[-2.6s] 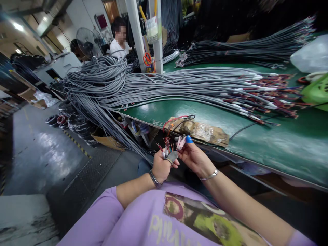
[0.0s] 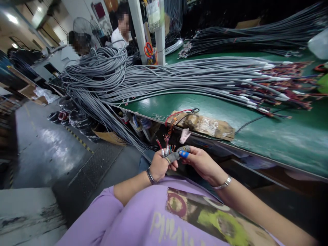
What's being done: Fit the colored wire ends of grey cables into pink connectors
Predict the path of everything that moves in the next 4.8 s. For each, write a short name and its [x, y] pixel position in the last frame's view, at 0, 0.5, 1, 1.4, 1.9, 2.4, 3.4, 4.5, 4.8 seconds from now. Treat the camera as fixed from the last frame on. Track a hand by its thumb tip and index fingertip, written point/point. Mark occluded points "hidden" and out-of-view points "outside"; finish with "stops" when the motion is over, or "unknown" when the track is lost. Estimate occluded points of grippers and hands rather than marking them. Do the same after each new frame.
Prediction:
bunch of grey cables with colored wire ends: [166, 152] [164, 152] [164, 147] [166, 146] [166, 147] [165, 151] [169, 169] [155, 158] [160, 157]
left hand: [179, 153]/[176, 161] [176, 152]/[178, 155] [179, 146]/[179, 146] [180, 145]/[181, 146] [181, 146]/[181, 147] [178, 150]/[182, 153] [185, 173]/[180, 184] [170, 158]/[169, 162] [175, 158]/[172, 165]
right hand: [179, 152]/[180, 154] [180, 153]/[182, 156] [187, 132]/[183, 139] [192, 129]/[181, 139] [193, 130]/[182, 138] [192, 140]/[190, 144] [183, 170]/[182, 167] [175, 164]/[178, 165] [171, 158]/[173, 157]

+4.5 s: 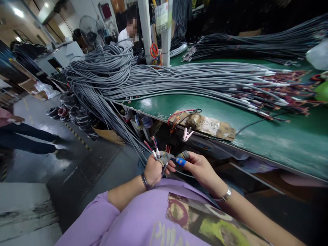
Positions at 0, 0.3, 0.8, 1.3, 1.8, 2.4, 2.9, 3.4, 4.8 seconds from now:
bunch of grey cables with colored wire ends: [157, 154] [162, 154] [168, 155] [164, 152] [165, 151] [162, 150] [166, 144] [169, 141] [166, 149]
left hand: [172, 154]/[171, 160] [177, 155]/[173, 162] [183, 161]/[177, 166] [178, 153]/[175, 162] [178, 153]/[175, 161] [176, 150]/[172, 158] [180, 151]/[176, 155] [183, 148]/[180, 152] [181, 152]/[175, 161]
right hand: [177, 160]/[179, 162] [174, 155]/[175, 154] [173, 152]/[176, 156] [180, 150]/[178, 152] [178, 153]/[180, 155] [179, 153]/[181, 156] [191, 134]/[186, 142] [191, 130]/[186, 138] [182, 149]/[184, 152]

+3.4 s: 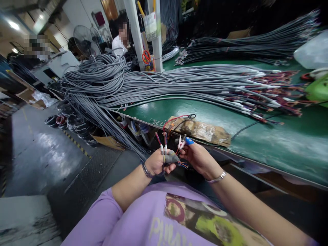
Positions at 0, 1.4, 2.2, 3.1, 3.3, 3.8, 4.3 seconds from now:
bunch of grey cables with colored wire ends: [165, 150] [162, 158] [165, 149] [164, 154] [164, 154] [166, 152] [163, 155]
left hand: [178, 157]/[176, 161] [176, 161]/[171, 170] [179, 156]/[175, 160] [181, 159]/[176, 165] [182, 157]/[177, 163] [183, 156]/[177, 162] [179, 157]/[175, 164]
right hand: [185, 138]/[181, 145] [177, 158]/[180, 161] [184, 136]/[178, 141] [184, 139]/[181, 144] [187, 138]/[181, 144] [184, 136]/[179, 140] [183, 140]/[179, 142]

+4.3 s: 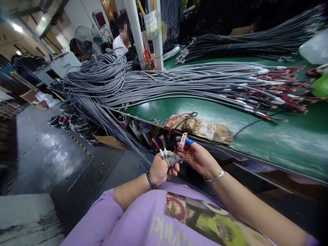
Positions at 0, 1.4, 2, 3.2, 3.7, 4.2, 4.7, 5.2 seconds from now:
bunch of grey cables with colored wire ends: [164, 153] [168, 152] [162, 153] [166, 152] [164, 154] [174, 162] [164, 155] [159, 157]
left hand: [180, 155]/[176, 162] [183, 152]/[179, 161] [176, 153]/[175, 159] [180, 149]/[178, 156] [178, 152]/[177, 159] [189, 167]/[182, 175] [178, 155]/[176, 161] [173, 155]/[172, 161]
right hand: [184, 138]/[181, 141] [187, 134]/[181, 140] [186, 136]/[180, 140] [188, 134]/[176, 143] [190, 138]/[180, 145] [177, 161]/[179, 163] [180, 158]/[181, 159] [175, 154]/[180, 160]

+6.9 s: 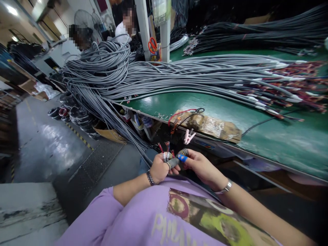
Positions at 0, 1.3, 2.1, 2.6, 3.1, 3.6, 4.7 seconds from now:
bunch of grey cables with colored wire ends: [166, 156] [163, 154] [162, 155] [162, 153] [159, 152] [163, 155] [163, 154]
left hand: [181, 159]/[176, 164] [177, 154]/[173, 161] [178, 155]/[173, 161] [176, 153]/[172, 158] [173, 153]/[170, 157] [177, 155]/[173, 162] [179, 157]/[173, 163]
right hand: [177, 156]/[180, 159] [179, 155]/[179, 157] [176, 154]/[178, 157] [177, 154]/[179, 157] [177, 158]/[180, 162] [176, 153]/[177, 155] [190, 143]/[191, 149]

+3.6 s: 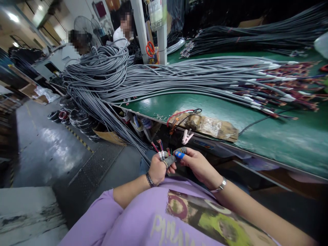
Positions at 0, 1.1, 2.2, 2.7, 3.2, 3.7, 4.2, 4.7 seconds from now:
bunch of grey cables with colored wire ends: [162, 155] [162, 154] [170, 144] [167, 145] [167, 143] [168, 143] [165, 150] [172, 154]
left hand: [176, 155]/[172, 162] [178, 157]/[172, 163] [186, 151]/[180, 155] [183, 150]/[178, 153] [183, 147]/[178, 150] [184, 148]/[178, 151] [181, 151]/[176, 156] [186, 157]/[181, 166]
right hand: [175, 153]/[176, 155] [188, 143]/[190, 149] [194, 130]/[184, 138] [193, 132]/[185, 138] [192, 133]/[185, 140] [192, 130]/[182, 136] [192, 139]/[181, 145] [181, 153]/[182, 157]

